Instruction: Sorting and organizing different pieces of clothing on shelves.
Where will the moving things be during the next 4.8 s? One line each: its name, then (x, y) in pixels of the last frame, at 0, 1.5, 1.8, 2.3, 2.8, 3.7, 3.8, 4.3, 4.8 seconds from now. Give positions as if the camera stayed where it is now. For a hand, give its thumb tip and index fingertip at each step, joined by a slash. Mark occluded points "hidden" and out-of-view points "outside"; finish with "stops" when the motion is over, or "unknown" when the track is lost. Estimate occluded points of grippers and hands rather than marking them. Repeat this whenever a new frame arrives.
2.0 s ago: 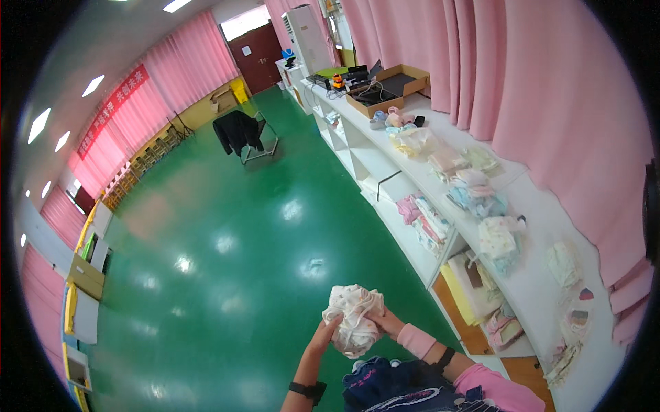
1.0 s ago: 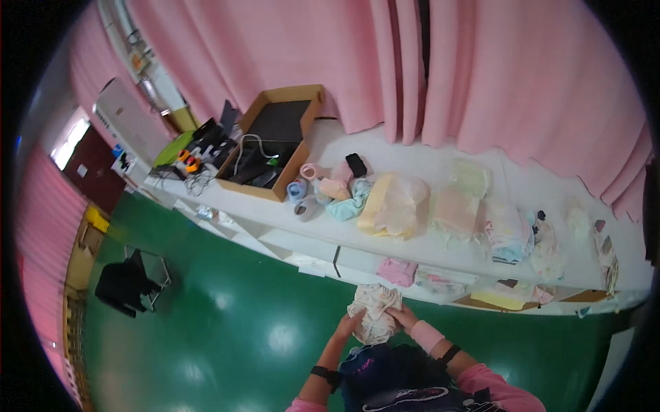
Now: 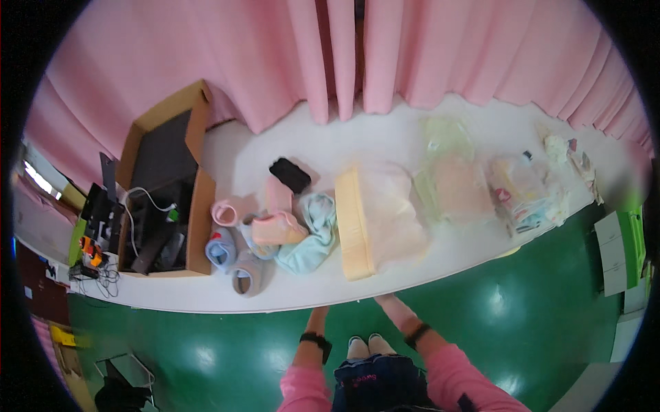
folded yellow and cream garment: (379, 217) (363, 364) (306, 356) (299, 311) (312, 307) stops
stack of folded white, pink and blue clothes: (522, 193) (522, 193) (522, 193) (522, 193) (522, 193) (522, 193) (515, 195) (532, 225) (485, 336)
left hand: (335, 293)/(332, 289) (315, 342)/(342, 341) (267, 358)/(285, 362) (248, 380)/(263, 385) (294, 348)/(299, 346) (496, 210)/(490, 220) (496, 199)/(493, 211) (511, 239)/(496, 231) (462, 349)/(439, 334)
right hand: (377, 295)/(379, 284) (393, 366)/(385, 345) (333, 359)/(331, 340) (326, 283)/(331, 272) (400, 378)/(404, 371) (530, 209)/(522, 212) (529, 200)/(518, 206) (534, 235)/(523, 222) (494, 327)/(485, 307)

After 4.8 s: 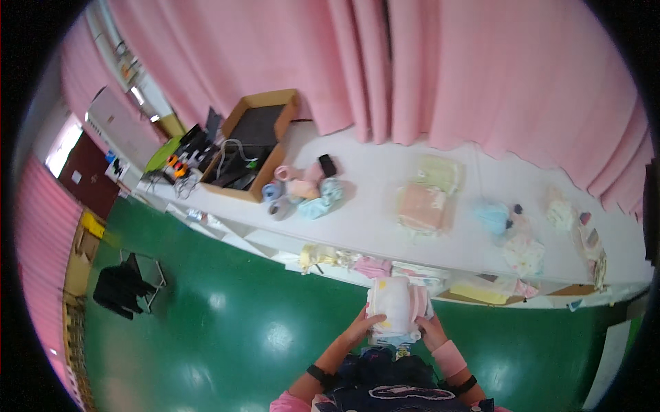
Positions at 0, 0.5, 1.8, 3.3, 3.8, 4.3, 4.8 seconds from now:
stack of folded white, pink and blue clothes: (396, 308) (273, 303) hidden hidden hidden hidden hidden
crumpled beige patterned garment: (599, 271) (599, 271) (599, 271) (599, 271) (599, 271) (599, 265) (593, 242)
pale pink clothes with striped patch: (589, 239) (589, 239) (589, 239) (589, 239) (589, 239) (589, 239) (588, 222)
left hand: (382, 317)/(377, 304) (266, 307)/(274, 304) (273, 282)/(274, 280) (425, 323)/(425, 323) (540, 311)/(539, 311) (575, 243)/(571, 245) (576, 252)/(567, 246)
right hand: (416, 319)/(420, 304) (297, 313)/(304, 306) (322, 324)/(326, 323) outside (521, 403)/(522, 404) (589, 279)/(601, 269) (604, 246)/(600, 244)

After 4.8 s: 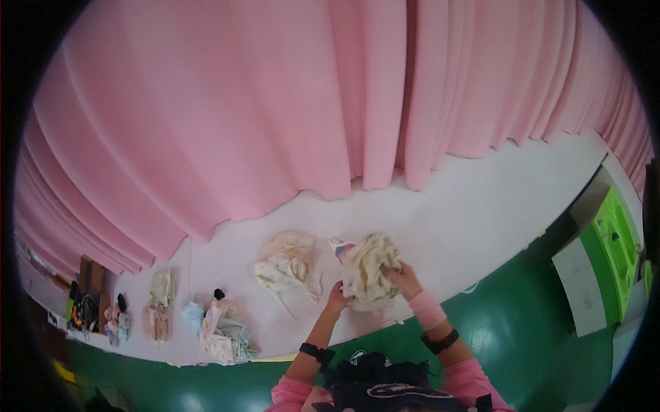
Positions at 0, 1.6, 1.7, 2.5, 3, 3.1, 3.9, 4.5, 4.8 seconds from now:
crumpled beige patterned garment: (370, 270) outside outside outside (132, 373) (133, 367) (137, 358) (140, 351) (140, 351)
pale pink clothes with striped patch: (342, 251) hidden hidden (132, 407) hidden hidden hidden hidden hidden
left hand: (355, 288)/(345, 282) outside outside outside (133, 375)/(137, 372) (134, 367)/(138, 365) (159, 361)/(160, 357) (154, 378)/(158, 379) (151, 360)/(155, 358)
right hand: (390, 270)/(389, 265) outside outside outside/(150, 408) (138, 377)/(143, 370) (139, 370)/(144, 363) outside outside outside

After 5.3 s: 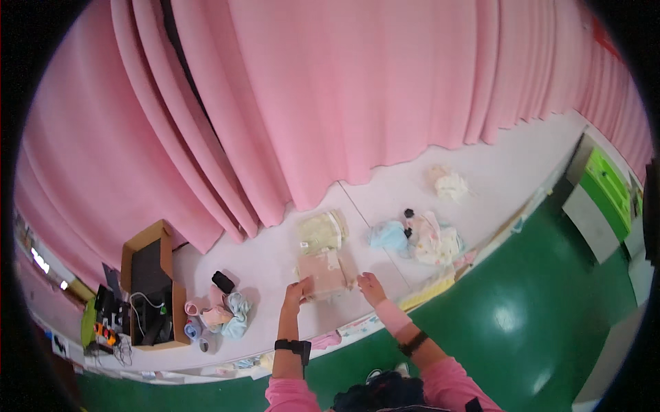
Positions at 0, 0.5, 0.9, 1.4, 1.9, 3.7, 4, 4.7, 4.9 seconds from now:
folded peach cloth: (324, 274) (323, 246) (326, 230) (318, 299) outside (195, 371) (195, 371) hidden hidden
folded pale green cloth: (321, 232) (321, 232) (321, 232) (323, 279) outside hidden hidden hidden hidden
left hand: (310, 276)/(311, 283) (315, 254)/(312, 253) (321, 239)/(304, 246) (319, 313)/(314, 315) outside outside outside (376, 312)/(378, 308) (400, 257)/(398, 261)
right hand: (362, 277)/(364, 278) (340, 243)/(340, 242) (338, 229)/(351, 228) (334, 295)/(328, 288) outside/(293, 408) outside outside (471, 374)/(472, 371) (496, 327)/(495, 324)

